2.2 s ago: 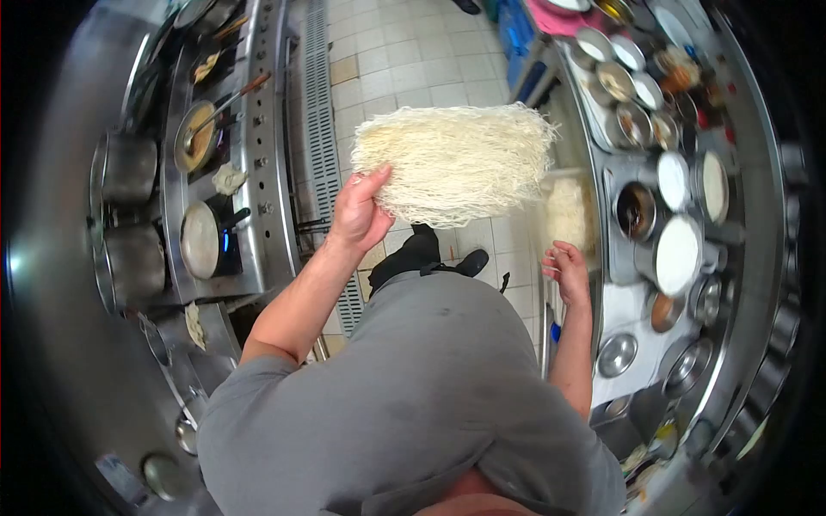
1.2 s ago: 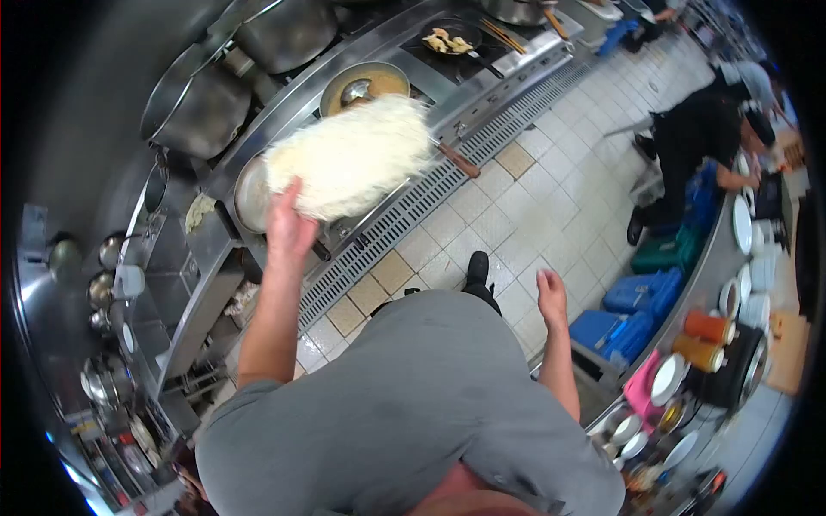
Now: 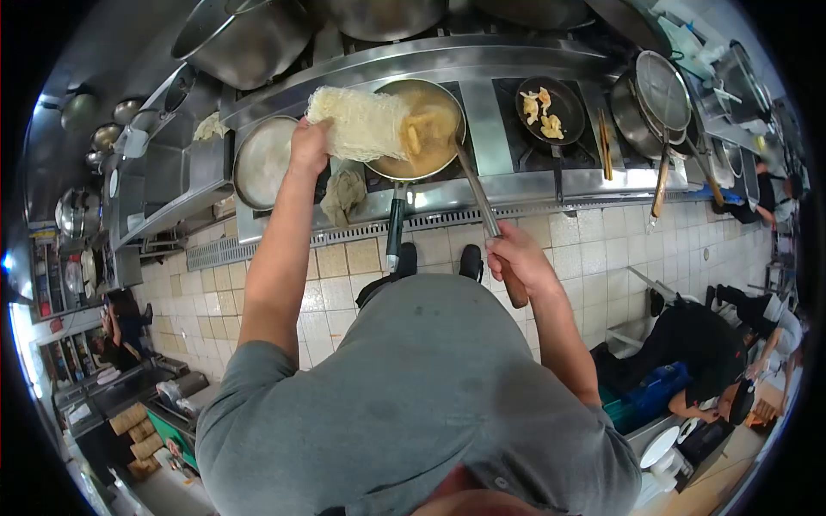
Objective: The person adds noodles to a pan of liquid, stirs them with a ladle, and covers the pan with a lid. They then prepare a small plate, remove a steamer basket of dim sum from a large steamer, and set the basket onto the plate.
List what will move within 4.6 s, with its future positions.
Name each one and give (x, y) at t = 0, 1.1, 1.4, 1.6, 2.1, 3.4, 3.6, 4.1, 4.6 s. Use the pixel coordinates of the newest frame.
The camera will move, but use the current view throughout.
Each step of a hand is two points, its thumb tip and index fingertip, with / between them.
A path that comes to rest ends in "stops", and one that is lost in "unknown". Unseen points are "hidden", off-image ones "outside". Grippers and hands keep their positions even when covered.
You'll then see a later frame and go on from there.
large rectangular block of dried noodles: (360, 124) (411, 144) (406, 142) (406, 145) (396, 116) (409, 107) (415, 131) (420, 142) (419, 147)
long steel ladle with wooden handle: (478, 191) (495, 162) (481, 156) (480, 169) (489, 148) (510, 152) (507, 154) (495, 155) (494, 160)
left hand: (333, 116)/(333, 107) (386, 166)/(410, 151) (386, 161)/(405, 148) (384, 163)/(404, 151) (379, 111)/(379, 95) (394, 103)/(398, 84) (394, 135)/(405, 118) (393, 148)/(410, 132) (394, 151)/(410, 137)
right hand: (491, 240)/(485, 232) (520, 223)/(514, 198) (504, 208)/(499, 186) (499, 210)/(490, 190) (518, 220)/(512, 191) (535, 238)/(532, 202) (533, 238)/(530, 203) (527, 237)/(522, 204) (525, 236)/(519, 206)

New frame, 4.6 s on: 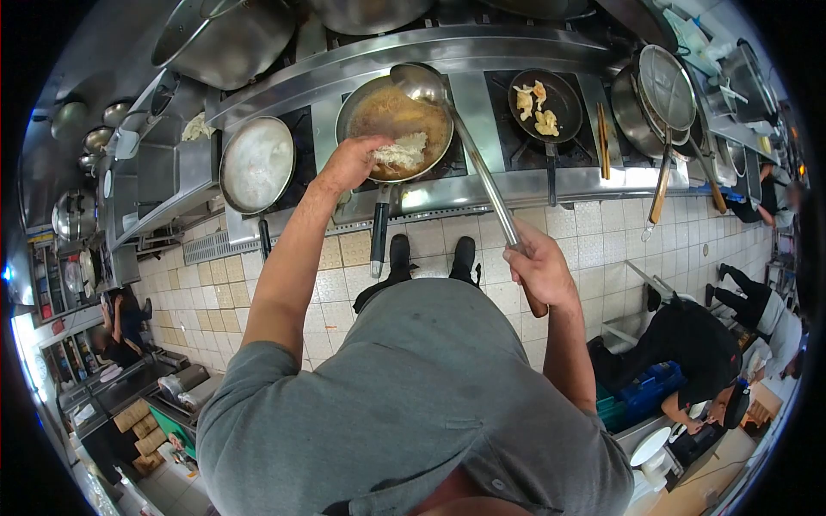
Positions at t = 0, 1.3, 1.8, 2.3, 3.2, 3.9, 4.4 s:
large rectangular block of dried noodles: (400, 151) (402, 155) (399, 153) (400, 151) (400, 158) (395, 137) (382, 134)
long steel ladle with wooden handle: (479, 165) (480, 176) (478, 177) (481, 181) (452, 167) (469, 160) (448, 176)
left hand: (374, 156)/(390, 140) (381, 159)/(396, 143) (378, 153)/(394, 137) (378, 152)/(392, 138) (378, 162)/(392, 149) (388, 126)/(385, 114) (334, 149)/(321, 135)
right hand: (508, 252)/(503, 218) (509, 255)/(503, 224) (506, 258)/(499, 223) (509, 258)/(502, 225) (476, 217)/(467, 201) (492, 239)/(488, 206) (478, 251)/(472, 218)

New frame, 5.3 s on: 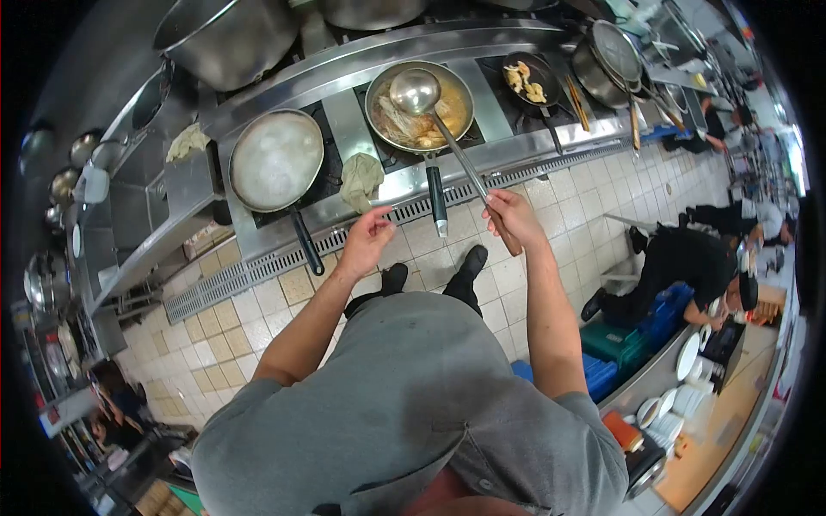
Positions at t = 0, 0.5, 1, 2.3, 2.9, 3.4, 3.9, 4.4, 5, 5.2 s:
small oblong bundle of dried noodles: hidden hidden (402, 468) (402, 468) (389, 473) (402, 476) (412, 492) (422, 491) (440, 478) (443, 477)
left hand: (394, 227)/(392, 208) (431, 269)/(437, 255) (503, 391)/(493, 388) (449, 443)/(455, 436) (451, 438)/(456, 433) (415, 498)/(411, 490) (419, 508)/(417, 505) (428, 507)/(431, 503) (442, 498)/(446, 493) (445, 497)/(449, 492)
right hand: (489, 192)/(482, 196) (548, 274)/(551, 268) (441, 457)/(443, 453) (397, 486)/(393, 481) (371, 487)/(369, 486) (400, 489)/(407, 487) (394, 487)/(389, 490) (412, 488)/(407, 490) (382, 487)/(377, 491) (408, 482)/(411, 491)

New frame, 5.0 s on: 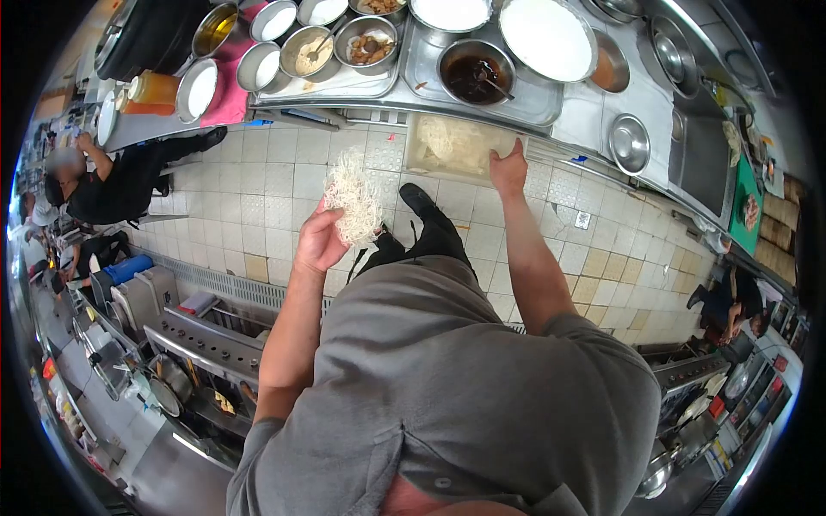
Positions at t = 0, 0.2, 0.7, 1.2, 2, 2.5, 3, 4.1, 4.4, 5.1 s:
small oblong bundle of dried noodles: (352, 200) (350, 196) (336, 202) (389, 204) (445, 162) (435, 171) (441, 198) (416, 202) (424, 192) (427, 196)
loose tangled clump of dried noodles: (445, 139) (445, 139) (445, 139) (445, 139) (482, 143) (471, 144) (467, 147) (447, 144) (451, 147) (468, 146)
left hand: (341, 207)/(349, 175) (337, 205)/(345, 173) (325, 215)/(332, 181) (381, 193)/(393, 174) (442, 146)/(450, 142) (443, 173)/(435, 146) (446, 181)/(439, 169) (416, 198)/(413, 181) (427, 191)/(420, 172) (427, 197)/(430, 175)
right hand: (495, 149)/(512, 138) (441, 149)/(451, 123) (495, 147)/(495, 126) (464, 170)/(457, 155) (485, 162)/(495, 152) (485, 169)/(485, 155) (461, 196)/(456, 182) (475, 142)/(487, 135) (474, 129)/(466, 131) (497, 147)/(494, 140)

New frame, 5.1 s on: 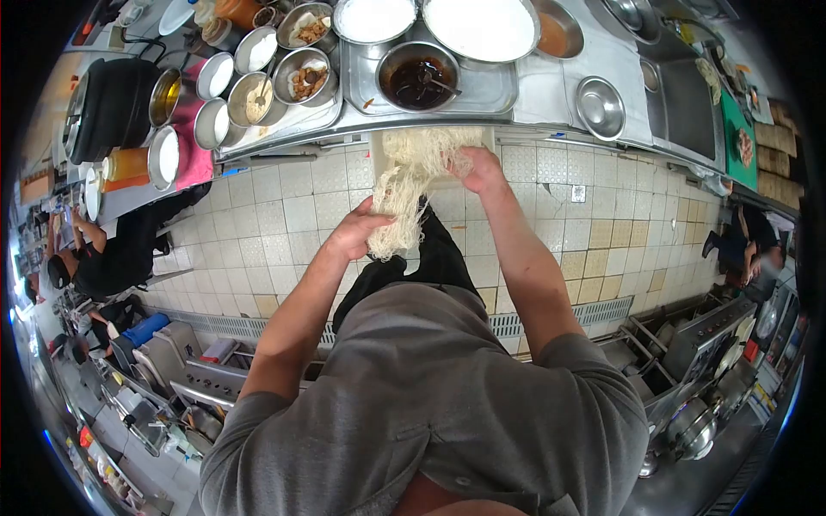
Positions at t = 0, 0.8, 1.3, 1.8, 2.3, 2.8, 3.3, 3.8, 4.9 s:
long steel ladle with wooden handle: hidden hidden hidden hidden (291, 449) (291, 449) (291, 449) (291, 449) (272, 475)
small oblong bundle of dried noodles: (396, 214) (399, 176) (415, 154) hidden hidden hidden hidden hidden hidden
loose tangled clump of dried noodles: (432, 151) (453, 171) (463, 187) (382, 209) (248, 326) (253, 428) (297, 484) (311, 479) (311, 479)
left hand: (394, 216)/(395, 192) (400, 180)/(394, 162) (410, 144)/(392, 132) (304, 165)/(346, 144) (198, 352)/(190, 318) (254, 459)/(239, 444) (315, 509)/(311, 497) (344, 467)/(345, 461) (411, 387)/(414, 379)
right hand: (461, 145)/(457, 138) (477, 175)/(464, 168) (493, 198)/(485, 177) (418, 204)/(401, 179) (264, 291)/(250, 280) (243, 418)/(239, 410) (284, 483)/(286, 484) (281, 457)/(276, 454) (253, 456)/(254, 461)

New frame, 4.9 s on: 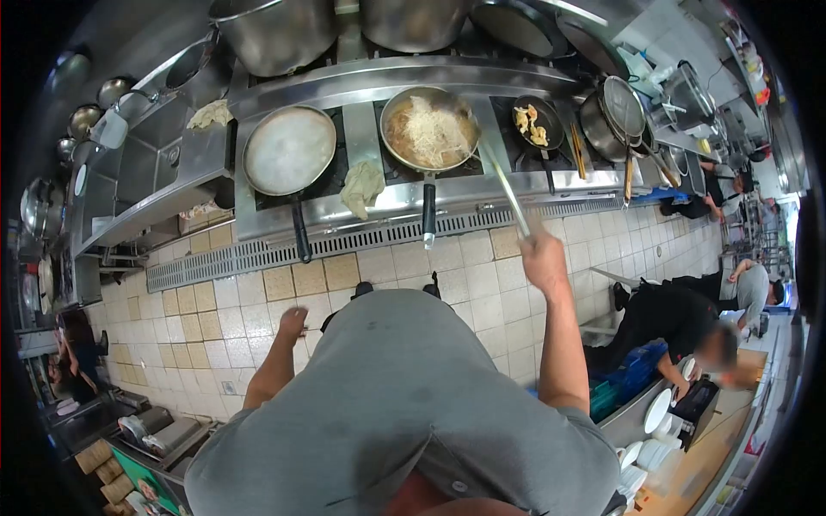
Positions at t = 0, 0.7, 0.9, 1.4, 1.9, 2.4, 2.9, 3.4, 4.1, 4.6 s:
long steel ladle with wooden handle: (502, 181) (518, 177) (501, 187) (494, 169) (547, 180) (511, 171) (490, 162) (488, 186) (488, 179) (500, 197)
left hand: (305, 307)/(306, 307) (378, 303)/(372, 296) (344, 321)/(337, 316) (336, 343)/(332, 341) (330, 334)/(324, 332) (333, 326)/(327, 324) (328, 337)/(323, 336) (327, 334)/(322, 332) (328, 328)/(324, 326) (328, 337)/(324, 336)
right hand: (524, 241)/(528, 214) (550, 234)/(550, 210) (534, 239)/(533, 214) (534, 228)/(527, 203) (600, 218)/(584, 195) (545, 222)/(542, 198) (517, 210)/(515, 187) (529, 236)/(525, 212) (511, 234)/(512, 211) (535, 249)/(534, 224)

